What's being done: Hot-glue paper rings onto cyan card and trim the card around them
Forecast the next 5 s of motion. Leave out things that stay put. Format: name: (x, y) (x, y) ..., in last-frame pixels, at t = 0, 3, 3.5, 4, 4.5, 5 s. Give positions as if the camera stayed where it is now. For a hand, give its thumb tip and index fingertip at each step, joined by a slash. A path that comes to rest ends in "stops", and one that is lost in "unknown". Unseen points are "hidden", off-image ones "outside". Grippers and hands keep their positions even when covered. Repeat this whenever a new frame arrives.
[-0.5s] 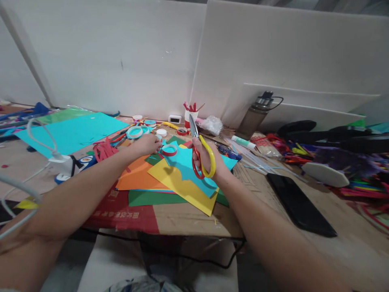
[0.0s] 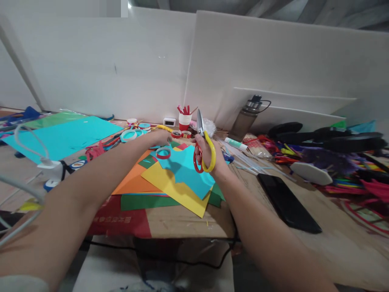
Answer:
red and yellow scissors: (204, 146) (220, 132) (216, 134) (185, 152) stops
cyan card with scalloped cuts: (190, 169) (182, 141) (162, 105) (154, 92) (164, 106) (163, 109)
red and white paper ring: (163, 153) (170, 148) (148, 119) (158, 120) (165, 125) (165, 126)
left hand: (169, 145)/(172, 144) (170, 139)/(168, 135) (141, 109)/(142, 111) (147, 110)/(146, 111) (155, 116)/(154, 116) (155, 115)/(154, 119)
right hand: (195, 133)/(193, 141) (208, 122)/(206, 122) (204, 124)/(205, 126) (174, 146)/(176, 151) stops

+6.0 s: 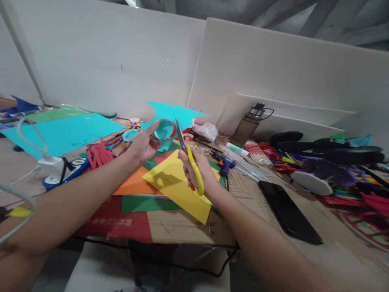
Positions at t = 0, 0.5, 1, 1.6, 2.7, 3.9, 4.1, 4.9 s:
red and yellow scissors: (189, 157) (188, 159) (187, 160) (184, 164) (185, 162) stops
cyan card with scalloped cuts: (177, 117) (178, 119) (180, 120) (181, 124) (194, 123) (198, 129) (201, 128) (197, 131)
red and white paper ring: (165, 130) (160, 132) (160, 136) (155, 142) (161, 136) (160, 138) (159, 140) (156, 142)
left hand: (160, 120)/(158, 121) (157, 122)/(159, 122) (157, 127)/(160, 126) (155, 133)/(154, 135) (162, 128)/(162, 129) (162, 132)/(164, 134) (160, 133)/(159, 136) (158, 137)/(158, 139)
right hand: (176, 150)/(182, 160) (175, 152)/(180, 162) (175, 153)/(180, 164) (170, 161)/(181, 170) stops

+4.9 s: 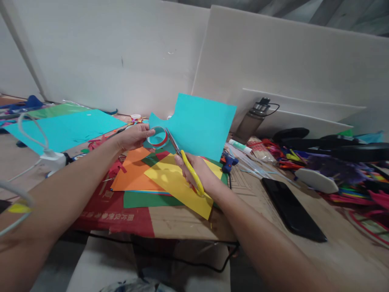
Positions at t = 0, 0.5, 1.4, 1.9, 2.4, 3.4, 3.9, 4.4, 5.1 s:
red and yellow scissors: (188, 158) (189, 157) (188, 160) (188, 160) (189, 161) (189, 160) (189, 159) (190, 160) (188, 167)
cyan card with scalloped cuts: (199, 127) (184, 126) (183, 135) (185, 134) (180, 133) (184, 134) (183, 133) (182, 134) (178, 136)
red and white paper ring: (157, 138) (167, 133) (164, 142) (164, 140) (164, 139) (168, 143) (167, 144) (165, 143) (160, 152)
left hand: (159, 133)/(159, 134) (166, 127)/(167, 129) (164, 128)/(161, 127) (165, 129)/(166, 129) (163, 126)/(159, 125) (165, 131)/(165, 128) (166, 133)/(165, 131) (165, 132)/(161, 131) (163, 138)/(159, 139)

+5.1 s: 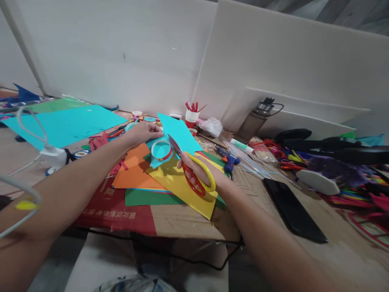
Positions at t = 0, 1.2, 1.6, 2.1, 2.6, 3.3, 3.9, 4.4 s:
red and white paper ring: (162, 150) (159, 148) (157, 147) (154, 144) (155, 148) (149, 147) (166, 160) hidden
left hand: (165, 135)/(161, 137) (166, 138)/(161, 140) (168, 136)/(162, 139) (165, 135)/(162, 136) (166, 136)/(162, 137) (164, 136)/(159, 137) (156, 118)/(157, 127) unknown
right hand: (180, 151)/(180, 168) (174, 156)/(183, 168) (175, 154)/(183, 166) (175, 158)/(186, 167) stops

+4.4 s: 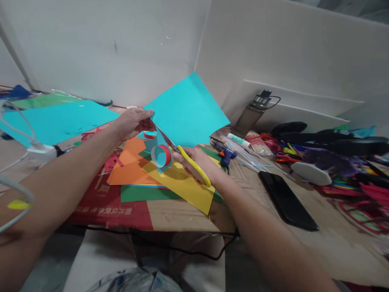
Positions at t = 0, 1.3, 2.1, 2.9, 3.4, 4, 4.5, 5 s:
red and yellow scissors: (184, 157) hidden (191, 152) (214, 142) (205, 164) (173, 191) (179, 191) (179, 191)
cyan card with scalloped cuts: hidden (186, 135) (184, 148) stops
red and white paper ring: hidden (161, 157) (145, 154) (145, 134) stops

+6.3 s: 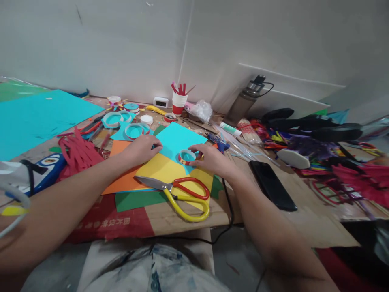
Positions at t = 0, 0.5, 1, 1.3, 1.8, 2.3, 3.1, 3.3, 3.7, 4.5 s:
right hand: (188, 163)/(187, 151) (190, 151)/(190, 145) (186, 162)/(187, 144) (184, 162)/(184, 145) (188, 150)/(190, 139) (221, 127)/(218, 128) (191, 148)/(190, 141) (182, 159)/(182, 146) (184, 160)/(184, 146) (184, 161)/(182, 146)

